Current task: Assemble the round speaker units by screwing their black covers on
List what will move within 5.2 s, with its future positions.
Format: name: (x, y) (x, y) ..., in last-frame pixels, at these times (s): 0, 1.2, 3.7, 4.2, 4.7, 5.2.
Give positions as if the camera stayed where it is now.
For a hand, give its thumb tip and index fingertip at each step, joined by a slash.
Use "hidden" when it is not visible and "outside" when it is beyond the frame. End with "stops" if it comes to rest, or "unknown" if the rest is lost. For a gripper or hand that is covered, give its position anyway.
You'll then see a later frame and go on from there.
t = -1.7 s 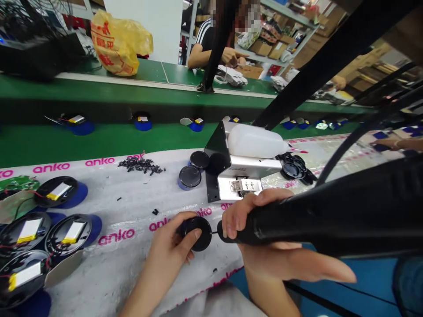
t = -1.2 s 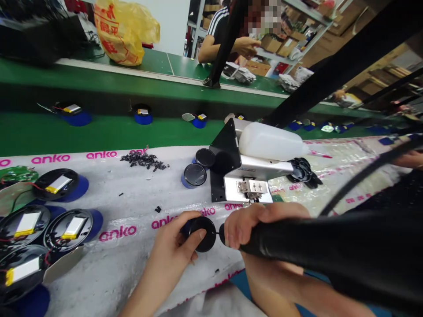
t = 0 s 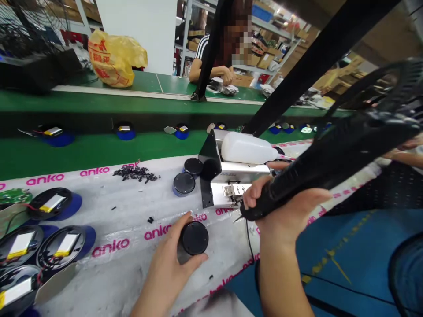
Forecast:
black electric screwdriver: (327, 163) (279, 187) (275, 204) (263, 196) (262, 206) (262, 206)
round blue and black speaker unit: (194, 240) (193, 241) hidden outside stops
round blue and black speaker unit: (56, 135) (56, 135) (8, 116) (192, 250) (186, 246) (176, 255)
left hand: (198, 249)/(193, 216) (198, 250)/(195, 219) (33, 118)/(27, 121) (188, 255)/(190, 227) (161, 176)/(167, 180) (151, 218)/(154, 215)
right hand: (337, 195)/(272, 169) (304, 248)/(227, 187) (270, 203)/(285, 189) (264, 201)/(268, 187) (165, 234)/(164, 227) (169, 232)/(157, 231)

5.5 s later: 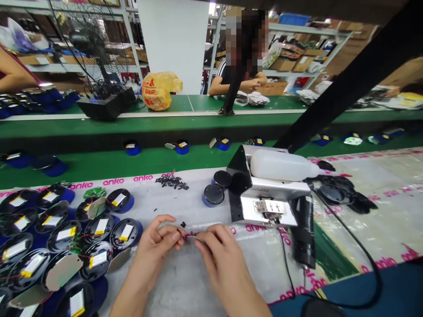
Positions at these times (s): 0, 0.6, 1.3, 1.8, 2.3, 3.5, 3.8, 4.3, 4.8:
round blue and black speaker unit: (206, 247) (208, 259) (210, 260) (211, 262) (212, 258) stops
left hand: (183, 230)/(179, 223) (192, 242)/(189, 236) (195, 243)/(192, 238) (205, 248)/(203, 242) (204, 244)/(203, 226) (218, 252)/(219, 244) (212, 250)/(216, 240) (212, 248)/(214, 238) (213, 247)/(214, 238)
right hand: (201, 242)/(196, 244) (205, 236)/(204, 241) (208, 241)/(209, 253) (215, 246)/(219, 259) (220, 251)/(207, 228) (226, 272)/(222, 247) (219, 266)/(211, 250) (217, 270)/(207, 255) (219, 266)/(212, 249)

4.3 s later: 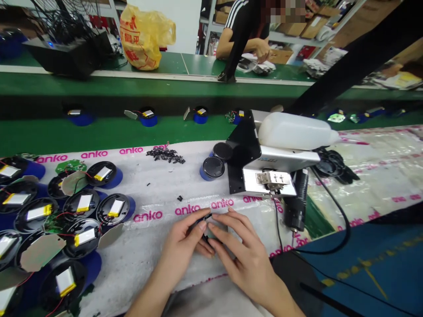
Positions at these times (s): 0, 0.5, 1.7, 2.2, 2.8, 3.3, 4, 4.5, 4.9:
round blue and black speaker unit: (208, 229) (211, 229) stops
round black speaker cover: hidden hidden hidden hidden (324, 230) (259, 230) (227, 235) (215, 227) (216, 229)
left hand: (211, 220)/(211, 211) (213, 219)/(211, 210) (228, 224)/(214, 212) unknown
right hand: (216, 239)/(206, 228) (219, 236)/(211, 221) (320, 206)/(307, 189) (280, 163)/(283, 153) (337, 266)/(320, 204) (247, 251)/(258, 210) (222, 252)/(224, 216) (214, 243)/(210, 213) (214, 244)/(210, 214)

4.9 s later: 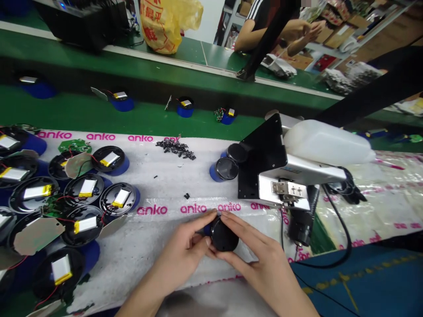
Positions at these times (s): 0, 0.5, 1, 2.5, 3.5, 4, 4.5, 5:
black electric screwdriver: (303, 218) (303, 218) (312, 213) outside outside hidden outside outside
left hand: (214, 237)/(218, 211) (224, 238)/(224, 220) (235, 229)/(227, 216) (236, 230)/(238, 219) (229, 240)/(235, 215) (228, 247)/(230, 211) (237, 247)/(234, 213) (233, 242)/(233, 212)
right hand: (220, 249)/(220, 218) (228, 248)/(221, 223) (313, 209)/(308, 207) outside/(383, 259) unknown

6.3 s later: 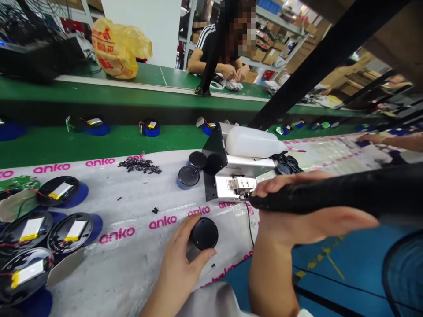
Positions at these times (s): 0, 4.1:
black electric screwdriver: (340, 194) (260, 202)
round blue and black speaker unit: (203, 236) outside
round blue and black speaker unit: (9, 129) (191, 236)
white plastic glue bottle: (254, 143) (336, 253)
left hand: (206, 245)/(199, 216) (195, 252)/(190, 218)
right hand: (385, 217)/(299, 179) (402, 203)/(352, 163)

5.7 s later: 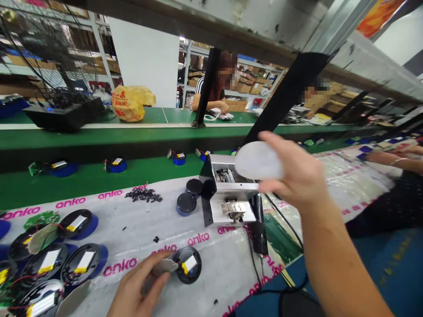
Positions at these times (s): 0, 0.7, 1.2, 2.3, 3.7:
white plastic glue bottle: (260, 161) (240, 170) stops
left hand: (166, 271)/(170, 257) (172, 256)/(175, 251) (165, 200)/(168, 204) (167, 239)/(164, 255) (168, 265)/(170, 247)
right hand: (243, 176)/(240, 143) (187, 283)/(178, 260) (204, 285)/(192, 265) (182, 276)/(175, 258) (196, 266)/(181, 244)

